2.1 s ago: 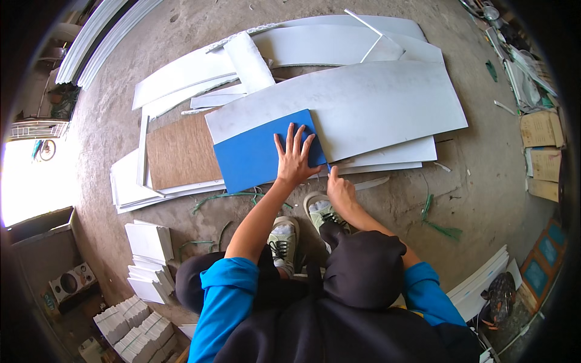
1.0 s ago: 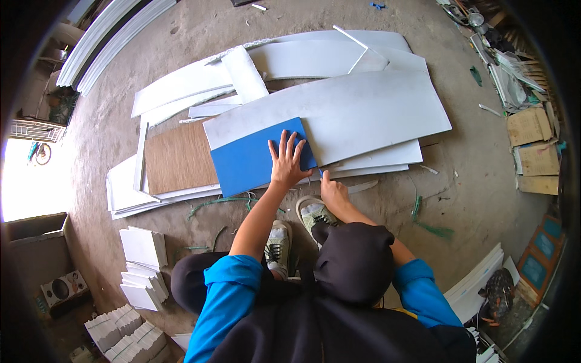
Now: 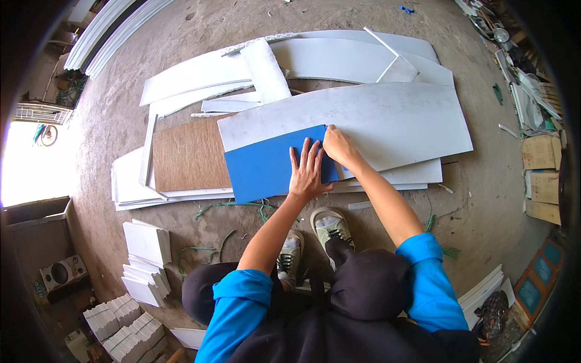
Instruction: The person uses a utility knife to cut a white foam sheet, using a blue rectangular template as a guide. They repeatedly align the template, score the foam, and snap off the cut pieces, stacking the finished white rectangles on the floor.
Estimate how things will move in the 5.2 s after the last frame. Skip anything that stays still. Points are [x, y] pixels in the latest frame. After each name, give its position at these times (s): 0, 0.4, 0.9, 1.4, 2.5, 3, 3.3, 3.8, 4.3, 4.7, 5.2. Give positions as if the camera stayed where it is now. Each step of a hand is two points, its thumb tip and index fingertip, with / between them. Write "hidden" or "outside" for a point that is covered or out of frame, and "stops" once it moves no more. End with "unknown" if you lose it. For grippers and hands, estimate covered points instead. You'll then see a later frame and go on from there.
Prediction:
blue rectangular template: [276, 164] [276, 164] [276, 164] [276, 164] [276, 164] [276, 164] [276, 164] [276, 164] [282, 162] [281, 160] [274, 130]
blue utility knife: [329, 131] [329, 134] [344, 183] [340, 187] [328, 131] [338, 169] [341, 184] [349, 182] [346, 160] [343, 158] [337, 128]
right hand: [326, 138]/[333, 134] [326, 145]/[332, 141] [340, 185]/[345, 185] [342, 196]/[344, 189] [328, 139]/[333, 134] [337, 173]/[340, 171] [342, 189]/[344, 186] [347, 182]/[351, 182] [336, 166]/[343, 161] [332, 164]/[337, 158] [327, 135]/[332, 126]

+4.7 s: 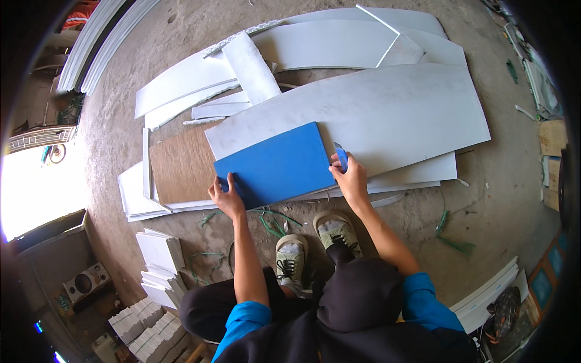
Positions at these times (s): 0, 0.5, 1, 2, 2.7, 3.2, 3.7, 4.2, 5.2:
blue rectangular template: [275, 165] [264, 134] [265, 133] [263, 134] [261, 140] [265, 148] stops
blue utility knife: [342, 158] [332, 125] [339, 127] [335, 135] [345, 126] [315, 104] [310, 104] [336, 141] [337, 156]
left hand: [230, 174]/[217, 177] [218, 143]/[204, 148] [221, 144]/[205, 149] [219, 145]/[204, 148] [297, 93]/[293, 92] [297, 99]/[295, 101] stops
right hand: [331, 166]/[336, 158] [321, 135]/[326, 124] [327, 136]/[333, 125] [326, 144]/[331, 134] [342, 131]/[340, 127] [315, 110]/[322, 107] [314, 109]/[319, 109] [335, 147]/[342, 143] [338, 157]/[339, 156]

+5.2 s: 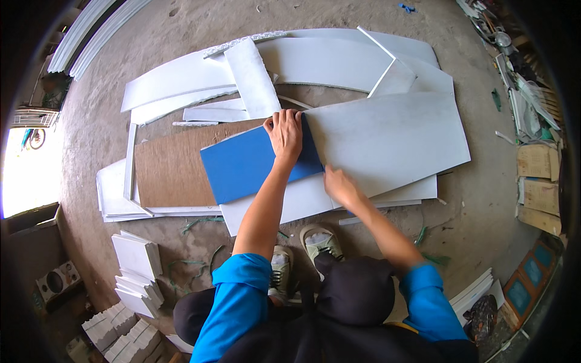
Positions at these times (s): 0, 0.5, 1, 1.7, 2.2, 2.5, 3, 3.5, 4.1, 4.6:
blue rectangular template: [259, 162] [258, 159] [258, 160] [258, 161] [256, 161] [259, 159] [257, 163] [258, 161] [219, 150] [162, 158]
blue utility knife: [328, 172] [318, 126] [307, 119] [332, 188] [309, 123] [306, 119] [325, 181] [333, 203] [339, 184] [362, 156]
left hand: [298, 113]/[294, 114] [296, 111]/[292, 117] [298, 111]/[292, 115] [294, 111]/[290, 116] [290, 111]/[290, 118] [293, 110]/[292, 118] [291, 111]/[289, 117] [299, 114]/[287, 112] [276, 153]/[276, 125] [286, 122]/[277, 104]
right hand: [329, 173]/[330, 172] [319, 133]/[325, 132] [311, 124]/[314, 122] [336, 192]/[337, 189] [309, 129]/[316, 126] [312, 126]/[315, 124] [330, 186]/[331, 184] [335, 210]/[340, 209] [341, 186]/[346, 186] [360, 163]/[366, 142]

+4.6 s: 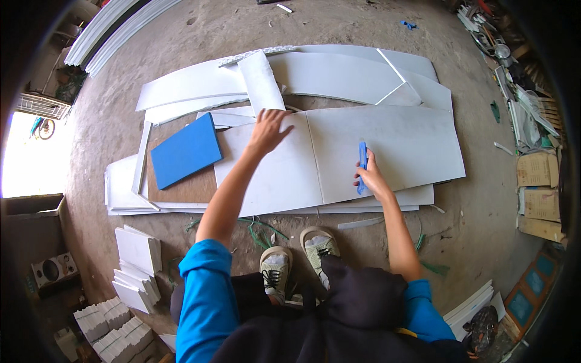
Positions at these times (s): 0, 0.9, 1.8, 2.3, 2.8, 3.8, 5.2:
blue utility knife: [362, 163] [400, 142] [347, 154] [333, 151] [316, 140] [309, 132] [321, 166]
long white foam sheet: [350, 152] [346, 95] [359, 109] [358, 113] [360, 117] [350, 112] [348, 108]
left hand: [293, 129]/[286, 112] [326, 107]/[311, 86] [312, 128]/[302, 113] [302, 127]/[291, 113] [305, 129]/[294, 115] [311, 113]/[297, 107] [304, 103]/[290, 91]
right hand: [361, 169]/[366, 150] [397, 161]/[416, 129] [350, 170]/[358, 171] [336, 167]/[348, 164] [318, 153]/[325, 154] [308, 141]/[317, 143] [318, 172]/[326, 169]

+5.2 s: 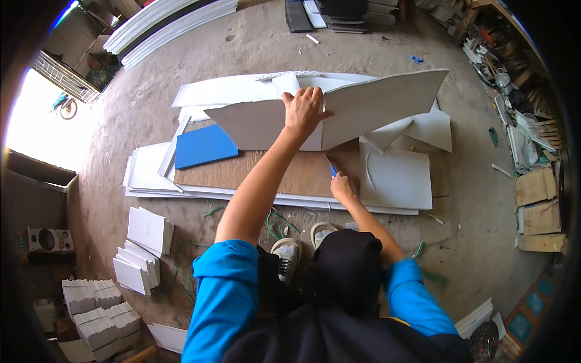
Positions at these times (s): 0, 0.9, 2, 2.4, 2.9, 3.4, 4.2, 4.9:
blue utility knife: [333, 171] [366, 92] [355, 93] [325, 80] [304, 138] [303, 136] [296, 133] [303, 125]
long white foam sheet: [359, 109] [391, 98] [382, 105] stops
white foam rectangle: hidden [274, 119] [260, 118] [262, 152] [250, 174] [259, 174] [276, 177] [284, 172]
left hand: [327, 108]/[317, 99] [271, 106]/[259, 98] [229, 97]/[213, 94] [217, 107]/[211, 109] [177, 98]/[200, 109] [179, 94]/[204, 108] [198, 97]/[221, 110] [198, 98]/[224, 110]
right hand: [331, 175]/[337, 175] [355, 78]/[357, 86] [354, 102]/[359, 97] [326, 83]/[332, 94] [297, 155]/[321, 141] [296, 154]/[321, 142] [290, 151]/[315, 138] [296, 140]/[319, 134]

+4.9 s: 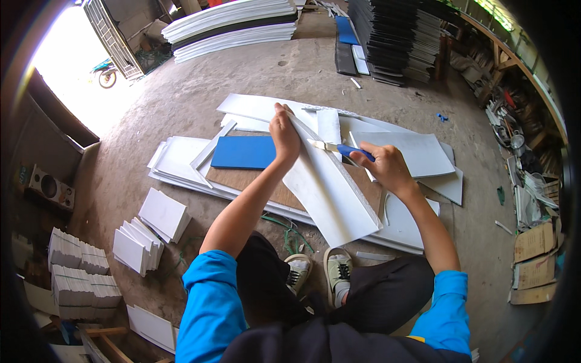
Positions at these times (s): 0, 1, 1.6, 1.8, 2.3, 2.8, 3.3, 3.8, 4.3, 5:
blue rectangular template: [245, 152] [245, 152] [245, 152] [245, 152] [245, 152] [233, 131] [281, 147] [327, 175] [334, 167] [313, 169]
blue utility knife: [350, 152] [363, 146] [384, 154] [383, 170] [373, 191] [373, 191] [373, 191] [362, 186] [381, 207] [381, 207]
white foam rectangle: [329, 184] [323, 191] [321, 175] [326, 185] [322, 168] stops
left hand: [274, 104]/[291, 122] [317, 115]/[317, 129] [275, 166]/[268, 162] [286, 183]/[281, 178] [250, 177]/[242, 174] [219, 166]/[205, 165] [257, 192]/[251, 182] [274, 203]/[269, 193] [280, 208]/[274, 193] [280, 210]/[279, 195]
right hand: [351, 157]/[363, 159] [346, 156]/[355, 153] [369, 161]/[376, 159] [366, 173]/[373, 171] [326, 172]/[331, 158] [273, 162]/[279, 149] [340, 180]/[342, 163] [367, 197]/[370, 182] [360, 205]/[365, 194] [363, 206]/[368, 194]

